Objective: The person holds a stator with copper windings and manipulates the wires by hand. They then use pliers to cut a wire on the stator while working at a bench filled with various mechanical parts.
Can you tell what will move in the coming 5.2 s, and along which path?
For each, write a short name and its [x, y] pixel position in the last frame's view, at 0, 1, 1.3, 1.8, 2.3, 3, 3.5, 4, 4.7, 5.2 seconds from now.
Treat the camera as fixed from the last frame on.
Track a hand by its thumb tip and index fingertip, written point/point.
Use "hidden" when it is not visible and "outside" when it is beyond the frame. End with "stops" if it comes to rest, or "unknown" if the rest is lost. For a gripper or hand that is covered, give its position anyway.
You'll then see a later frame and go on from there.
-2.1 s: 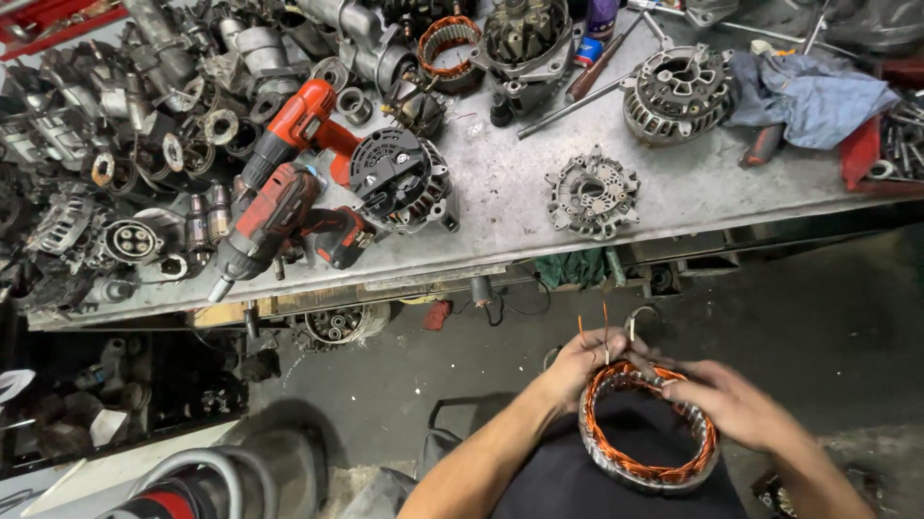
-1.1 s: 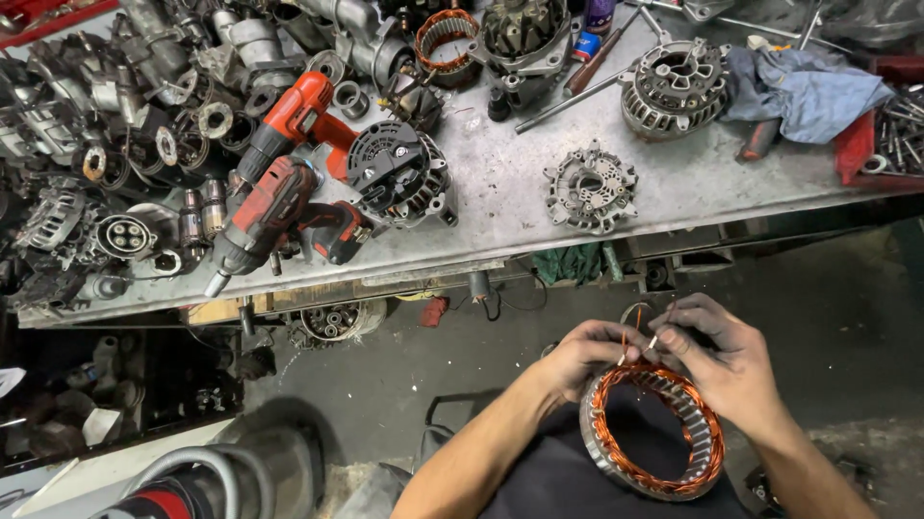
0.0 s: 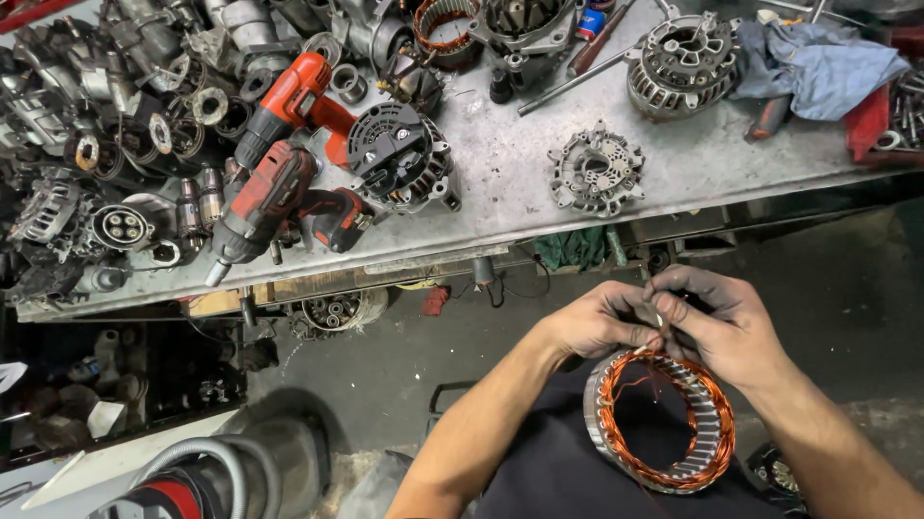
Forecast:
stator ring with copper windings and loose wire leads: [660, 420] [648, 405] [637, 406] [637, 397] [631, 402] [632, 398] [627, 399] [628, 393] [629, 397] [641, 351]
left hand: [652, 339]/[668, 330] [640, 339]/[642, 334] [638, 331]/[657, 332] [599, 298]/[644, 322] [601, 314]/[641, 326] [600, 309]/[634, 321] [586, 285]/[642, 312] [581, 283]/[633, 310] [586, 283]/[636, 310] [583, 253]/[614, 307]
right hand: [665, 300]/[655, 297] [668, 308]/[664, 307] [675, 340]/[678, 319] [674, 336]/[676, 333] [709, 310]/[679, 312] [724, 284]/[705, 300] [642, 371]/[645, 349] [700, 343]/[675, 319] [691, 299]/[662, 317] [683, 237]/[655, 251]

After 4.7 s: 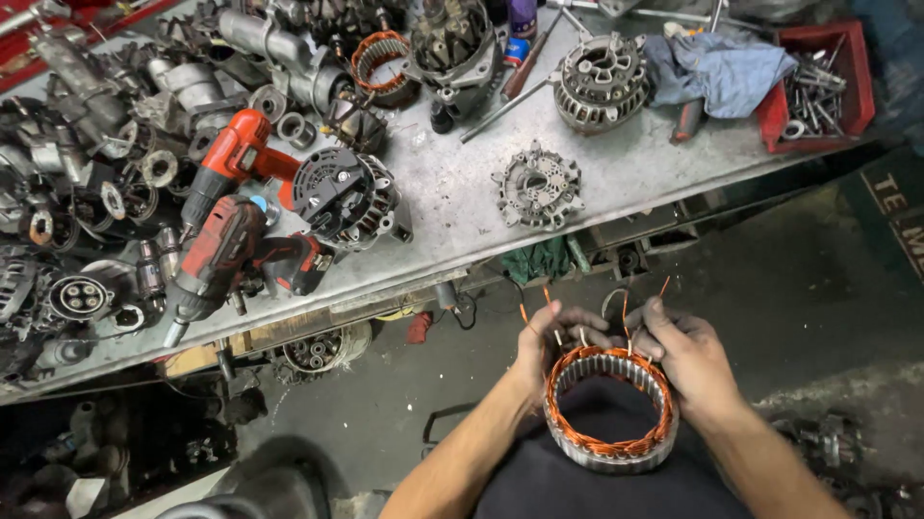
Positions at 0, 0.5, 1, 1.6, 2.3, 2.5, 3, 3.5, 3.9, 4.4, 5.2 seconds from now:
stator ring with copper windings and loose wire leads: [609, 408] [614, 361] [608, 333] [619, 353] [627, 323] [621, 333] [597, 359] [605, 349] stops
left hand: [553, 302]/[605, 322] [548, 274]/[583, 322] [554, 260]/[586, 313] [562, 262]/[596, 315] [549, 258]/[597, 270] [566, 271]/[574, 261] [519, 258]/[531, 265] [517, 267]/[519, 256] [547, 323]/[540, 304] [561, 344]/[548, 319] [548, 309]/[562, 329]
right hand: [652, 305]/[630, 325] [634, 248]/[612, 264] [665, 232]/[643, 254] [673, 267]/[668, 262] [665, 289]/[646, 282] [658, 292]/[635, 295] [631, 315]/[607, 321] [637, 313]/[617, 319] [637, 309]/[624, 318] [645, 307]/[625, 309] [636, 312]/[618, 320]

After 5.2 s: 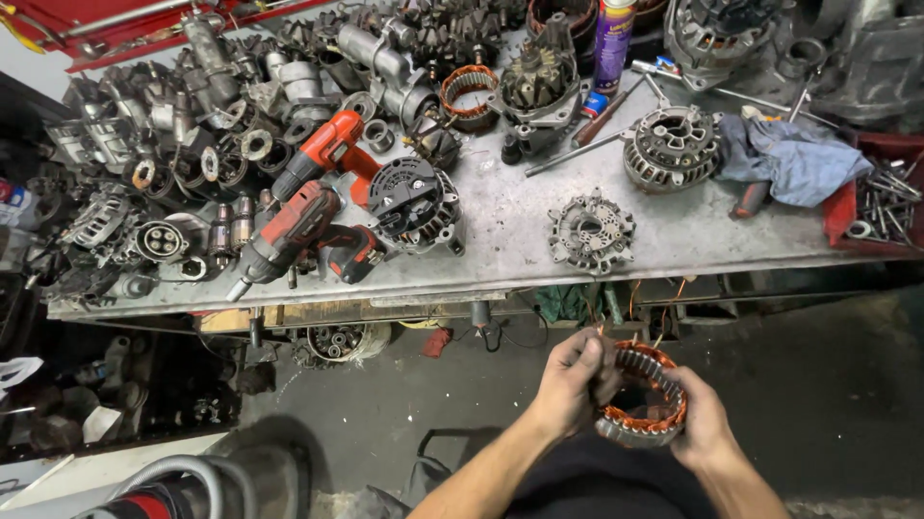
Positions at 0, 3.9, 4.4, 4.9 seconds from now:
stator ring with copper windings and loose wire leads: [637, 394] hidden hidden [495, 359]
blue cloth rag: [793, 159] outside outside outside
orange-handled cutting pliers: hidden [771, 107] [766, 123] [814, 142]
long screwdriver with black and red handle: [751, 199] [751, 199] [751, 199] [740, 167]
right hand: [672, 371]/[652, 376] outside [778, 163]/[789, 153] [838, 105]/[844, 109]

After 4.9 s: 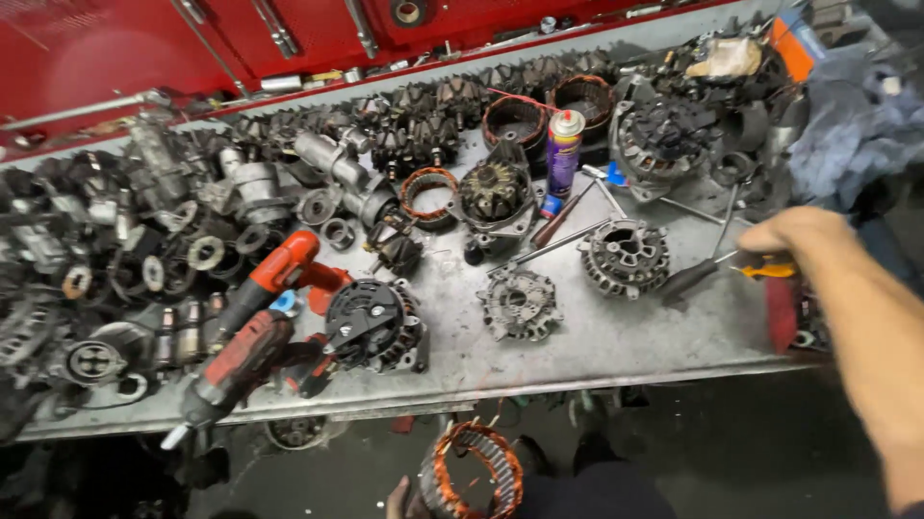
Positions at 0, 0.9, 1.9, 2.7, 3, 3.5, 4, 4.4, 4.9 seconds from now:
stator ring with copper windings and loose wire leads: [472, 473] [616, 377] [606, 363] [600, 362] [611, 358] [608, 369] [605, 374] [604, 373] [614, 376]
orange-handled cutting pliers: [770, 264] [750, 409] [702, 355] [695, 351] [701, 346] [700, 342] [700, 336] stops
left hand: [403, 496]/[428, 476] [622, 371]/[605, 356] [613, 362]/[589, 349] [610, 365]/[587, 362] [621, 368]/[575, 321] [638, 369]/[605, 359] [634, 370]/[603, 365] [636, 372]/[600, 367] [630, 332]/[600, 304]
right hand: [787, 221]/[793, 221] [729, 430]/[744, 413] [695, 385]/[706, 357] [689, 384]/[704, 358] [696, 371]/[706, 344] [706, 377]/[708, 336] [711, 371]/[708, 333] [710, 372]/[710, 337] [687, 357]/[694, 330]

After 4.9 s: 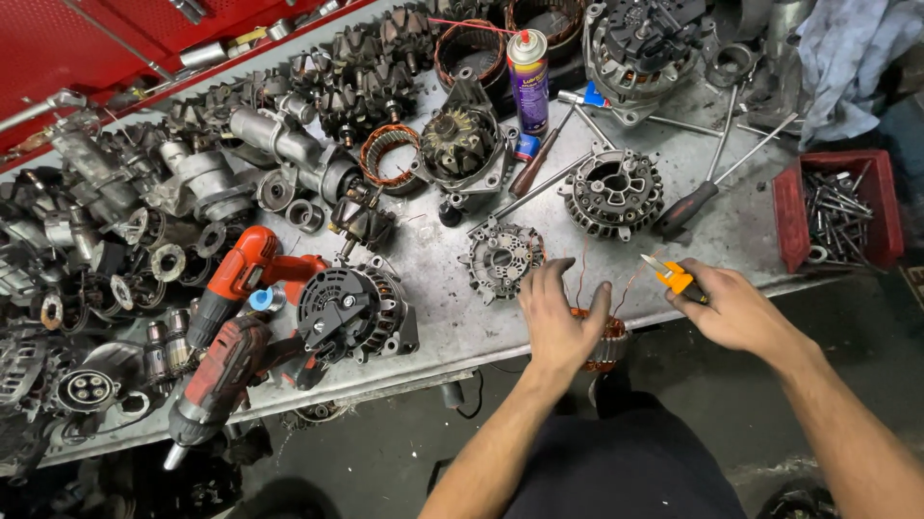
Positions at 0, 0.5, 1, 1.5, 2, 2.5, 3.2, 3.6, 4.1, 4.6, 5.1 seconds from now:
orange-handled cutting pliers: [677, 281] [693, 251] [649, 243] [634, 247] [641, 229] [617, 237] [642, 247] [626, 261] stops
left hand: [603, 289]/[567, 261] [585, 273]/[579, 262] [591, 277]/[586, 257] [592, 277]/[588, 258] [550, 271]/[528, 258] [555, 277]/[550, 253] [567, 276]/[557, 252] [574, 274]/[569, 254] [577, 276]/[573, 253] stops
right hand: [674, 300]/[681, 267] [671, 275]/[690, 252] [681, 260]/[668, 230] [655, 269]/[652, 235] [648, 263]/[651, 217] [641, 249]/[636, 232] [647, 271]/[655, 248] [633, 280]/[638, 258] [632, 283]/[634, 258] [624, 282]/[630, 255] [631, 279]/[628, 250]

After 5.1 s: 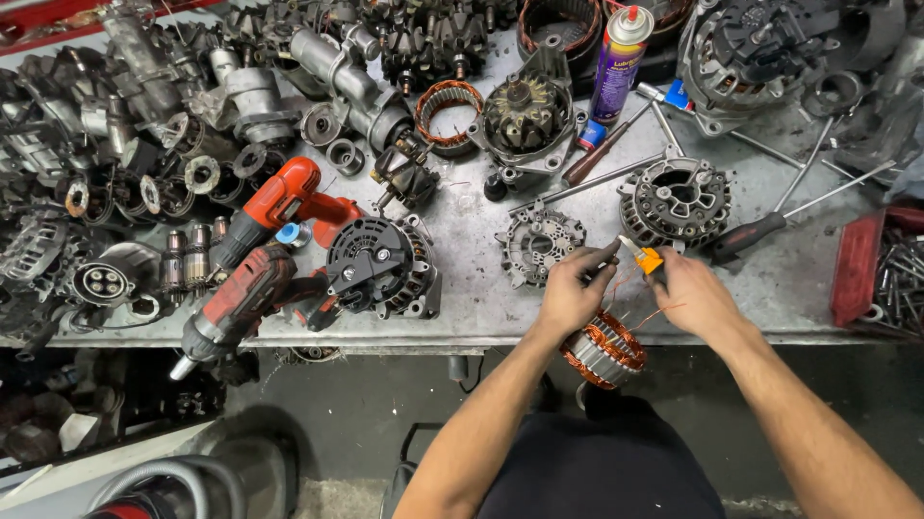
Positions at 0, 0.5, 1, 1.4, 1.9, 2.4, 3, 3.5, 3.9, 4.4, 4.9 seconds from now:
orange-handled cutting pliers: [650, 261] [653, 262] [651, 265] [653, 270] [649, 268] [645, 264] [677, 283] [660, 288] [660, 290] [660, 288] [697, 294]
right hand: [655, 281]/[660, 251] [659, 288]/[662, 248] [642, 288]/[660, 255] [636, 283]/[666, 265] [654, 290]/[672, 279] [648, 286]/[669, 274] [666, 302]/[690, 301] [673, 315]/[679, 311] [670, 315]/[682, 311] [662, 311]/[676, 303] [684, 310]/[702, 305]

